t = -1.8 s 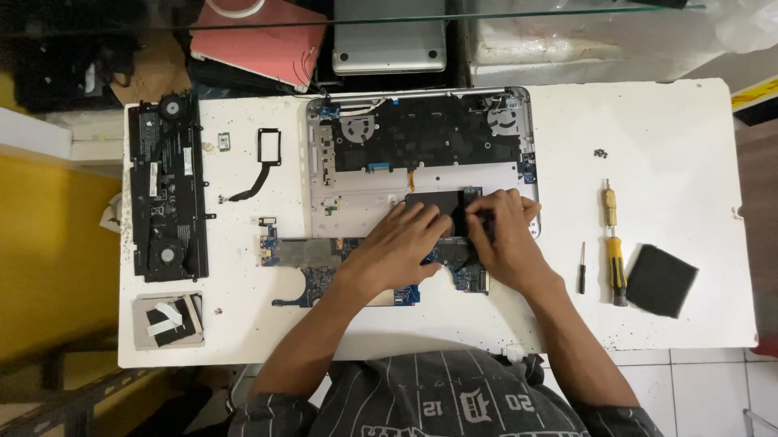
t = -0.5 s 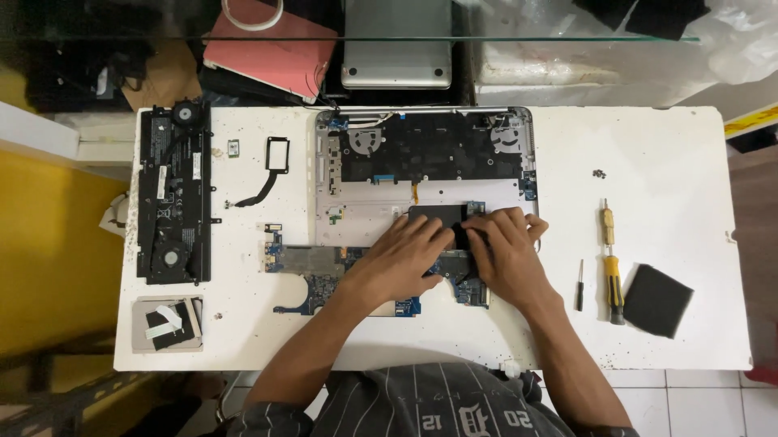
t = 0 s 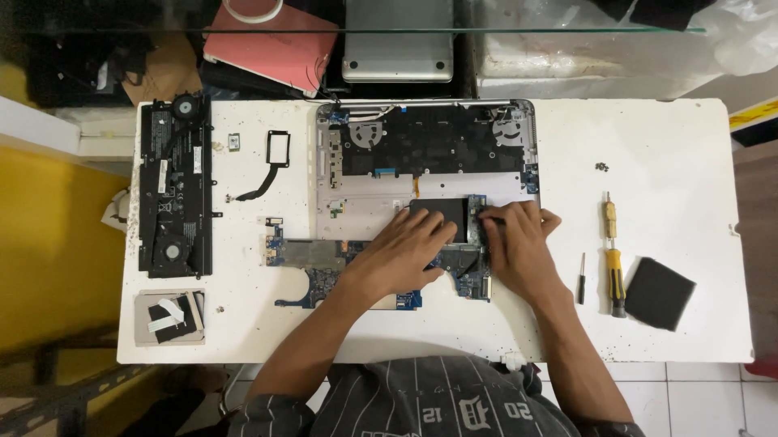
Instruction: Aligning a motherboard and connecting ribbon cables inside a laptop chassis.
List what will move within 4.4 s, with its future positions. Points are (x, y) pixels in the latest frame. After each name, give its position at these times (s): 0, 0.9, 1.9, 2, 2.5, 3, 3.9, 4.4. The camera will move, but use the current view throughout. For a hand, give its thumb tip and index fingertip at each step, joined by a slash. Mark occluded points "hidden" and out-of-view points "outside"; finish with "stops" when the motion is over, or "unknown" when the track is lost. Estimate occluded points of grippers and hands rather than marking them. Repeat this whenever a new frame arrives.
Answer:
small black brush: (491, 221) (491, 232) (505, 227) (486, 234) (488, 242) (481, 255) (443, 256) (446, 264)
left hand: (437, 272)/(449, 240) (435, 273)/(448, 239) (436, 274)/(446, 243) (435, 273)/(447, 241) (435, 272)/(447, 240) (435, 272)/(443, 244) (430, 271)/(432, 243) (430, 271)/(433, 245)
right hand: (488, 223)/(483, 218) (495, 226)/(490, 227) (497, 228)/(497, 224) (479, 234)/(476, 229) (482, 241)/(480, 242) (471, 250)/(472, 251) (442, 261)/(447, 260) (438, 274)/(442, 270)

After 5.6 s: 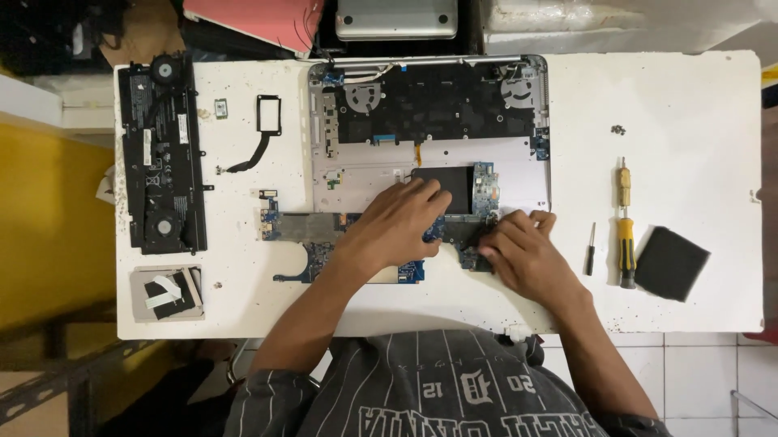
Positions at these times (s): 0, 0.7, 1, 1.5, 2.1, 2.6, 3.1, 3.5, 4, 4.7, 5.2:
small black brush: (481, 239) (500, 222) (502, 222) (488, 230) (478, 245) (478, 244) (479, 254) (474, 268) (479, 256) (489, 243) (505, 240)
left hand: (434, 242)/(436, 219) (479, 246)/(475, 221) (475, 236)/(468, 226) (471, 235)/(466, 232) (471, 235)/(467, 228) (471, 237)/(466, 230) (471, 234)/(463, 232) (478, 233)/(464, 232) (475, 236)/(462, 235) (451, 264)/(473, 215) (448, 246)/(460, 211)
right hand: (479, 249)/(486, 251) (500, 224)/(505, 231) (497, 226)/(506, 232) (484, 240)/(486, 237) (472, 258)/(480, 252) (474, 253)/(478, 250) (476, 270)/(484, 267) (464, 285)/(467, 279) (477, 276)/(481, 271) (489, 252)/(490, 244) (501, 243)/(498, 234)

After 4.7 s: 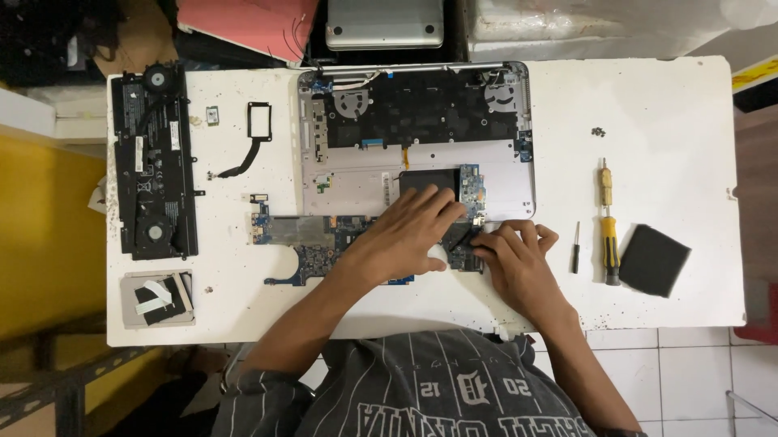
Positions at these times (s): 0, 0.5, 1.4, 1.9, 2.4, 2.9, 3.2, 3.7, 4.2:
blue laptop motherboard: (363, 239) (362, 242) (362, 242) (361, 244) (354, 231) (348, 240) (348, 238) (348, 237) (350, 231)
small black brush: (475, 244) (491, 240) (475, 244) (473, 244) (459, 259) (454, 253) (455, 256) (454, 256) (455, 246)
left hand: (438, 265)/(458, 216) (435, 247)/(446, 213) (430, 243)/(442, 221) (429, 248)/(445, 227) (419, 245)/(434, 224) (411, 241)/(429, 221) (412, 240)/(427, 221) (410, 240)/(428, 220) (414, 235)/(429, 210)
right hand: (476, 252)/(477, 245) (486, 244)/(484, 235) (478, 256)/(478, 250) (475, 255)/(476, 253) (458, 271)/(463, 268) (452, 264)/(457, 256) (453, 268)/(460, 261) (449, 272)/(456, 269) (450, 258)/(452, 249)

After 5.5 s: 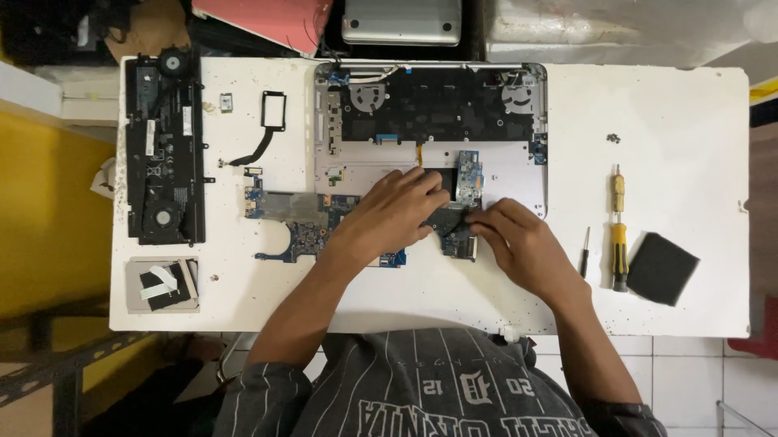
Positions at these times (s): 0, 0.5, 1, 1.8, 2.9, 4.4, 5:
small black brush: (473, 220) (473, 215) (490, 229) (481, 210) (462, 224) (467, 232) (468, 236)
right hand: (471, 228)/(468, 223) (468, 220)/(466, 216) (483, 233)/(488, 233) (478, 214)/(480, 214) (453, 229)/(463, 226) (459, 237)/(464, 234) (461, 245)/(469, 244)

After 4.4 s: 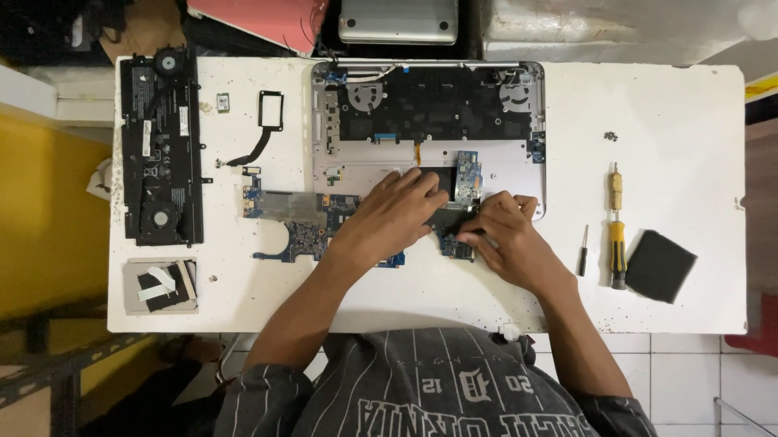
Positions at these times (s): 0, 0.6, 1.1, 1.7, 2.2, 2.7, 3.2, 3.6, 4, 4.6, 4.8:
small black brush: (466, 231) (467, 235) (466, 239) (482, 238) (476, 245) (463, 240) (458, 241) (455, 245) (456, 247) stops
right hand: (458, 236)/(463, 233) (460, 244)/(468, 242) (462, 248)/(470, 249) (474, 244)/(481, 245) (467, 253)/(472, 253) (458, 248)/(465, 246) (457, 249)/(462, 246) (452, 255)/(457, 250) (451, 264)/(451, 262) (446, 261)/(443, 248) (450, 258)/(446, 243)

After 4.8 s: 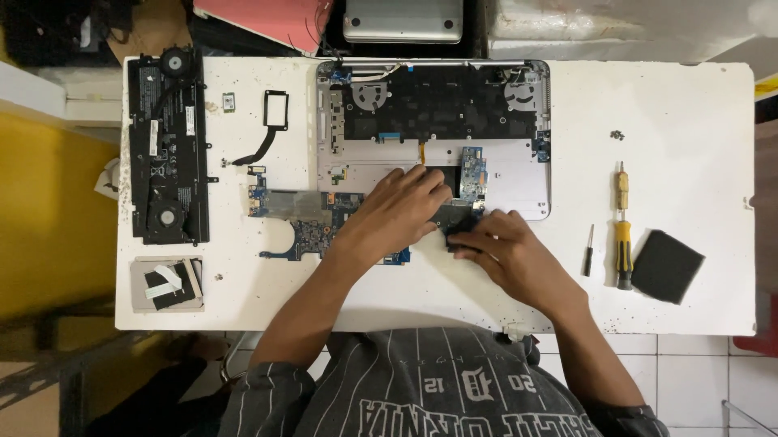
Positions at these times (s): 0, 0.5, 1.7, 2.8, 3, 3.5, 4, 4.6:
blue laptop motherboard: (363, 218) (363, 219) (365, 218) (363, 234) (363, 234) (366, 243) stops
small black brush: (455, 246) (453, 247) (479, 217) (484, 202) (493, 200) (494, 217) (490, 214) (481, 217)
left hand: (429, 226)/(442, 198) (428, 226)/(441, 199) (431, 222)/(443, 197) (431, 234)/(449, 203) (431, 234)/(448, 204) (435, 246)/(455, 219) (434, 247)/(454, 223) (434, 246)/(446, 221)
right hand: (455, 256)/(451, 242) (446, 261)/(452, 249) (474, 219)/(477, 218) (480, 207)/(482, 206) (494, 201)/(499, 204) (486, 219)/(484, 216) (487, 224)/(489, 217) (474, 220)/(472, 219)

